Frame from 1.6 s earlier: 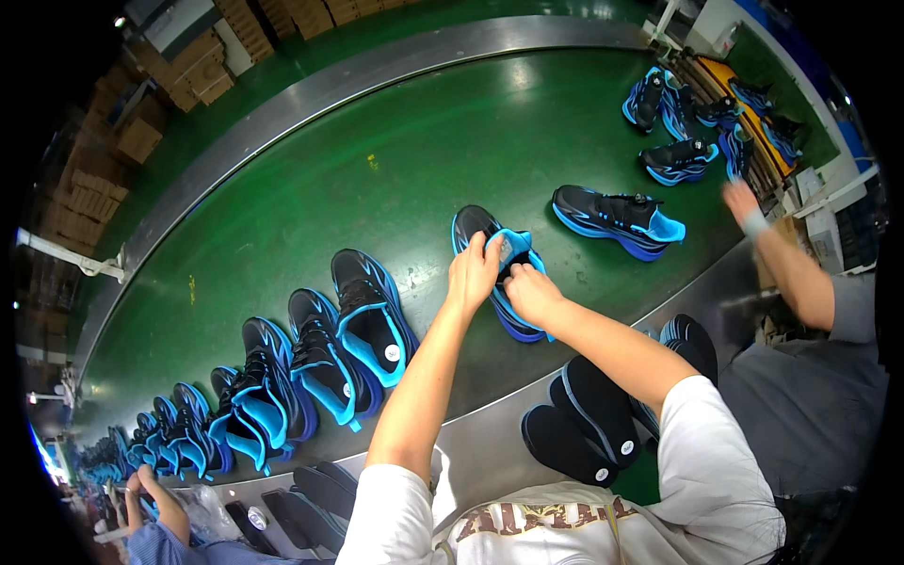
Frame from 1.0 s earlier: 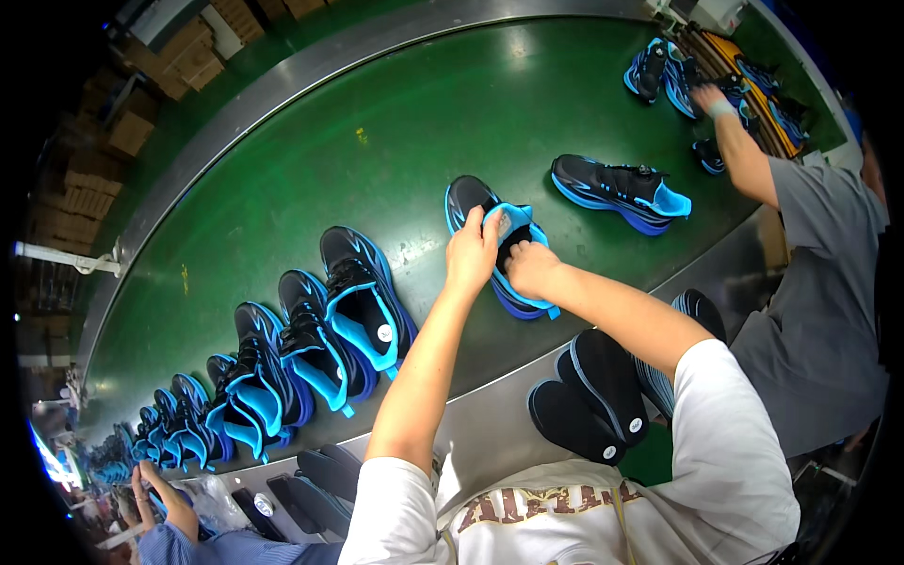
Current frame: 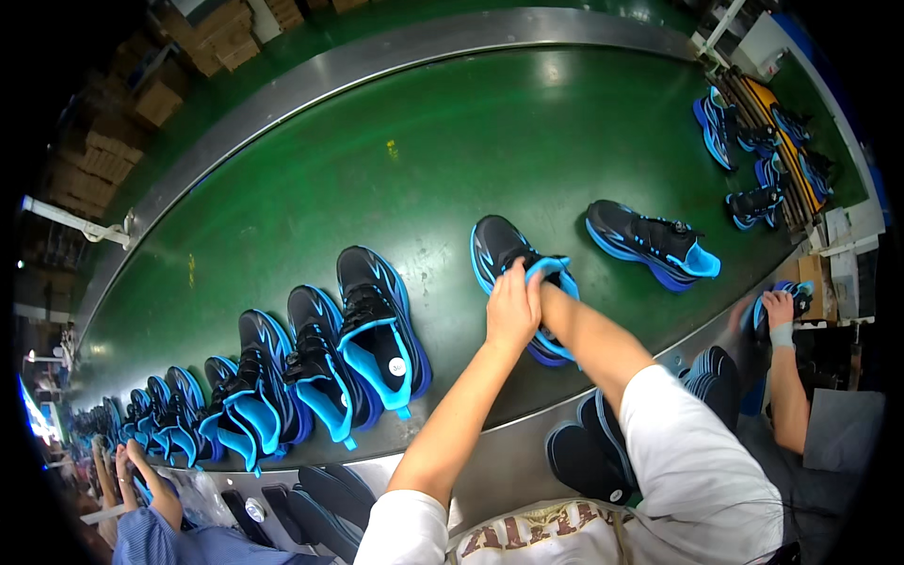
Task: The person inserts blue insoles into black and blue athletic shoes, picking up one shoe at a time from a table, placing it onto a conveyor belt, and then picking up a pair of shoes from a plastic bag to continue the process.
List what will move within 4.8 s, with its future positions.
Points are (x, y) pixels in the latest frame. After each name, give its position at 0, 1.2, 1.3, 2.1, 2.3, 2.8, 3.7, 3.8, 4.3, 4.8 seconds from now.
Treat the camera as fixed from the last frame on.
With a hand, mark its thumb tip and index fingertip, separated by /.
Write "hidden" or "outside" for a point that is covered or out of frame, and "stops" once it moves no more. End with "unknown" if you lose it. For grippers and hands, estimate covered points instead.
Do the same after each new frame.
black and blue athletic shoe: (523, 287) (531, 303) stops
black and blue athletic shoe: (651, 244) (646, 244) (648, 244) (599, 273) (594, 286) (592, 284) (588, 283) (589, 284) (595, 285) (605, 289)
black and blue insole: (621, 427) (621, 427) (621, 427) (642, 415) (692, 378) (594, 281) (584, 289) (585, 290) (590, 291) (614, 314)
left hand: (535, 276)/(521, 257) (479, 270)/(473, 275) (470, 272)/(463, 279) (610, 243)/(592, 218) (598, 248)/(581, 252) (599, 248)/(584, 248) (595, 258)/(581, 255) (596, 260)/(581, 256) (594, 260)/(597, 240) (597, 293)/(602, 272)
right hand: (513, 300)/(507, 279) (686, 290)/(696, 267) (682, 289)/(691, 269) (656, 460)/(669, 439) (702, 421)/(703, 412) (613, 311)/(614, 304) (595, 306)/(595, 300) (596, 311)/(596, 303) (608, 330)/(610, 325) (633, 365)/(642, 356)

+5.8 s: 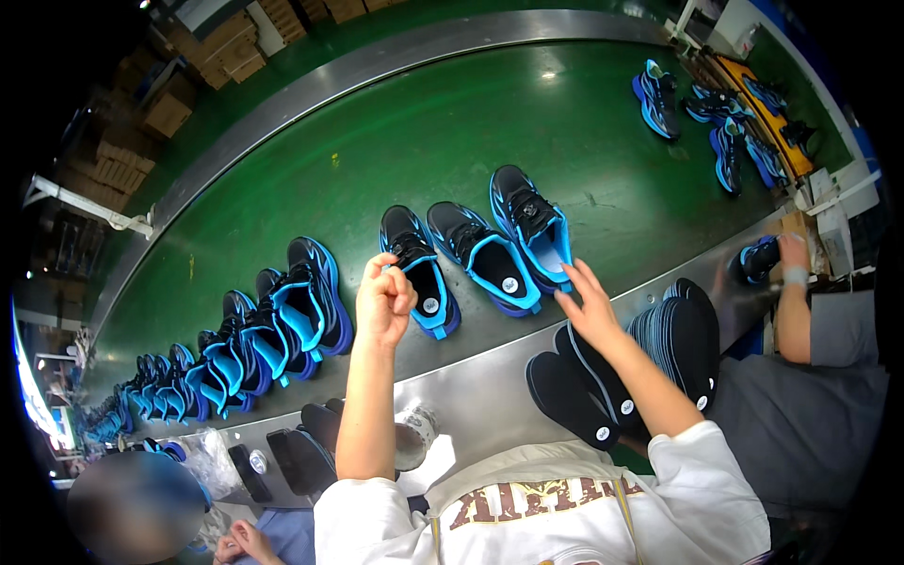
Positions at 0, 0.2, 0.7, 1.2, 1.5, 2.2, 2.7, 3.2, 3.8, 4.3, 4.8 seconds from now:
black and blue athletic shoe: (483, 257) (483, 257) (449, 222) (443, 226) stops
black and blue athletic shoe: (655, 99) (655, 99) (655, 99) (655, 99) (655, 99) (655, 99) (655, 99) (655, 99) (655, 99) (655, 99) (592, 208)
black and blue insole: (496, 268) (496, 268) (450, 231) (447, 239) stops
black and blue insole: (569, 400) (569, 400) (576, 390) (615, 247) (553, 234) (550, 242) (552, 243) (552, 246) (553, 256) (545, 242) (547, 248)
left hand: (397, 282)/(393, 261) (484, 282)/(483, 269) (497, 269)/(478, 244) (536, 195)/(521, 198) (535, 198)/(528, 215) (540, 206)/(531, 217) (536, 206)/(528, 219) (535, 205)/(522, 198) (545, 237)/(534, 216) (523, 212)/(521, 204) (496, 199)/(489, 198)
right hand: (562, 297)/(568, 273) (572, 390)/(581, 366) (593, 423)/(604, 402) (636, 281)/(639, 278) (562, 254)/(565, 252) (569, 269)/(571, 267) (552, 265)/(552, 261) (557, 275)/(556, 266) (574, 298)/(580, 290) (635, 230)/(652, 199) (616, 276)/(621, 249)

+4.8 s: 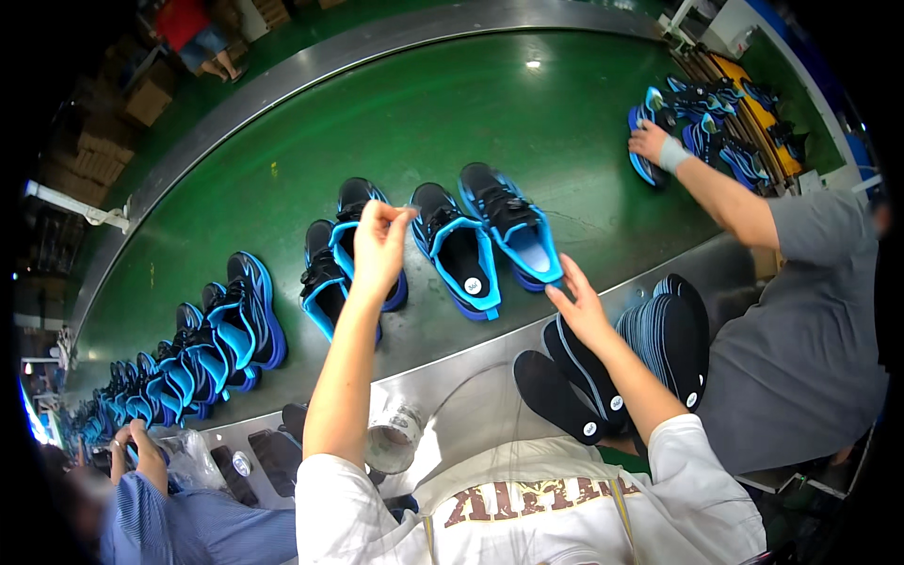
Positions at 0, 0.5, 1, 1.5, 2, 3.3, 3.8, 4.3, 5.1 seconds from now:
black and blue athletic shoe: (616, 90) (616, 90) (616, 90) (616, 90) (616, 90) (616, 90) (644, 177) (563, 205) (554, 209)
black and blue insole: (590, 367) (600, 358) (579, 275) (519, 238) (513, 238) (522, 259) (514, 252) (522, 246) (534, 252)
black and blue insole: hidden hidden hidden hidden hidden hidden (602, 370) (602, 370) (629, 333)
left hand: (407, 216)/(400, 215) (492, 232)/(485, 223) (515, 191)/(496, 197) (512, 190)/(494, 205) (509, 192)/(492, 207) (511, 236)/(505, 220) (496, 217)/(488, 211) (494, 198)/(494, 208) (581, 205)/(569, 184)
right hand: (551, 293)/(559, 262) (617, 397)/(625, 380) (596, 274)/(593, 277) (534, 262)/(542, 250) (522, 248)/(523, 246) (550, 296)/(558, 294) (635, 220)/(645, 209) (595, 283)/(599, 254) (643, 372)/(651, 341)

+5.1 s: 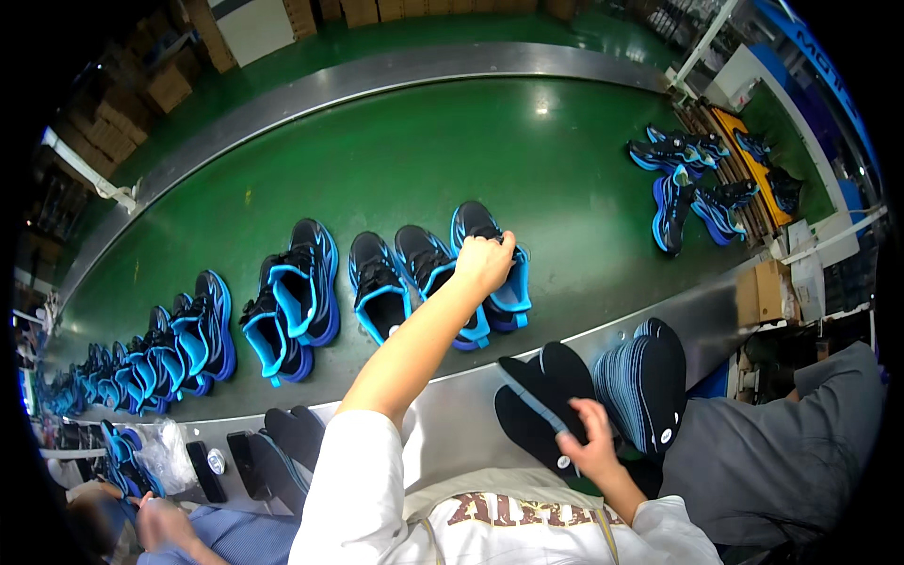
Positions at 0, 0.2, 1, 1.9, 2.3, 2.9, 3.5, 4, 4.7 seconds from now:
black and blue athletic shoe: (490, 264) (496, 263) (499, 274) stops
black and blue insole: (544, 397) (586, 299) (514, 278) (515, 281) (515, 283) hidden hidden (517, 289) (518, 284)
left hand: (517, 262)/(507, 240) (517, 237)/(502, 231) (509, 245)/(489, 250) (508, 241)/(494, 252) (507, 243)/(493, 254) (514, 247)/(496, 247) (506, 247)/(489, 252) (508, 269)/(497, 248) (502, 256)/(487, 238)
right hand: (561, 437)/(574, 405) (600, 344)/(601, 333) (527, 309)/(531, 293) (509, 294)/(512, 288) (519, 306)/(515, 299) (508, 298)/(500, 291) (510, 299)/(511, 294) (547, 329)/(551, 320) (620, 267)/(639, 248)

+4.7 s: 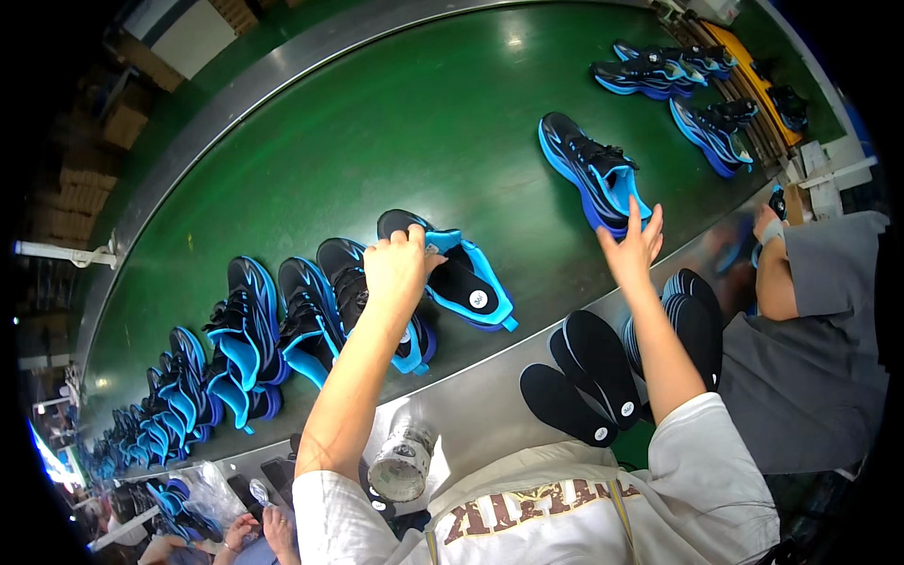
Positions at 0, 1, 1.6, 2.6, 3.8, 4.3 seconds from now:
black and blue athletic shoe: (592, 174) (497, 236) (508, 236) (507, 235) (506, 238) (512, 234)
black and blue insole: (603, 367) (624, 352) (600, 271) (522, 237) (534, 248) (534, 245)
left hand: (437, 254)/(414, 237) (513, 229)/(492, 202) (517, 196)/(493, 200) (517, 193)/(506, 208) (507, 222)/(491, 202) (516, 202)/(500, 206)
right hand: (600, 231)/(622, 204) (644, 395)/(660, 364) (615, 273)/(612, 274) (536, 252)/(538, 249) (570, 282)/(577, 275) (565, 291)/(565, 276)

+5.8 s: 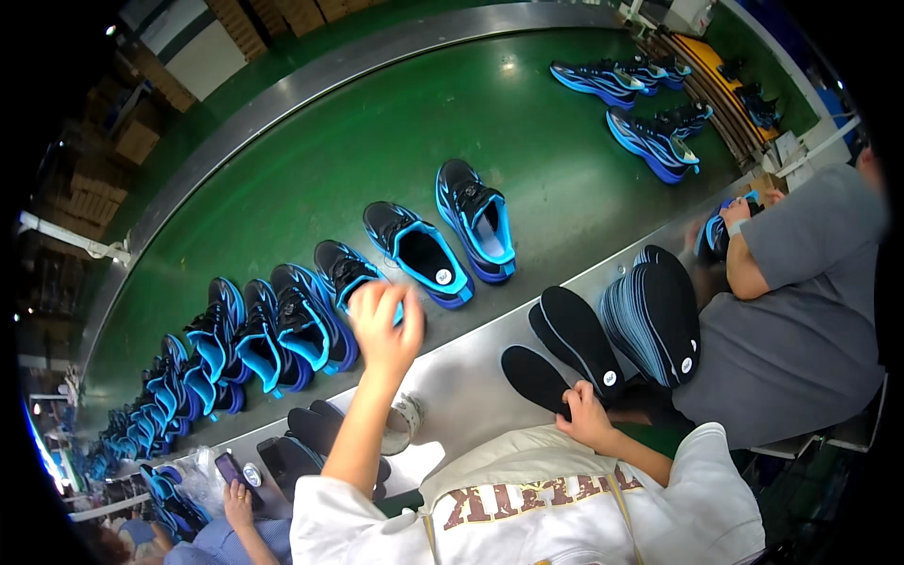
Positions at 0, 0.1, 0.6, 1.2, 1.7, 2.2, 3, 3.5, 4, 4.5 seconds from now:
black and blue athletic shoe: (475, 219) (475, 219) (485, 224) (485, 222) (489, 221) (490, 225) (489, 223) (497, 224) (497, 217) (497, 217)
black and blue insole: (541, 383) (548, 378) (562, 244) (501, 225) (511, 234) (508, 233) (511, 240) (516, 252) (507, 231) (507, 231)
left hand: (414, 297)/(406, 289) (461, 246)/(448, 220) (482, 189)/(471, 202) (480, 196)/(472, 197) (485, 197)/(475, 203) (482, 197)/(476, 209) (489, 211)/(482, 189) (505, 239)/(503, 226) (453, 162)/(445, 169) (440, 422)/(442, 400)
right hand: (559, 418)/(568, 399) (558, 419)/(565, 387) (592, 272)/(597, 271) (495, 238)/(501, 227) (521, 261)/(537, 246) (512, 247)/(516, 247) (520, 275)/(541, 273) (550, 314)/(544, 301) (553, 301)/(548, 269) (652, 256)/(656, 228)

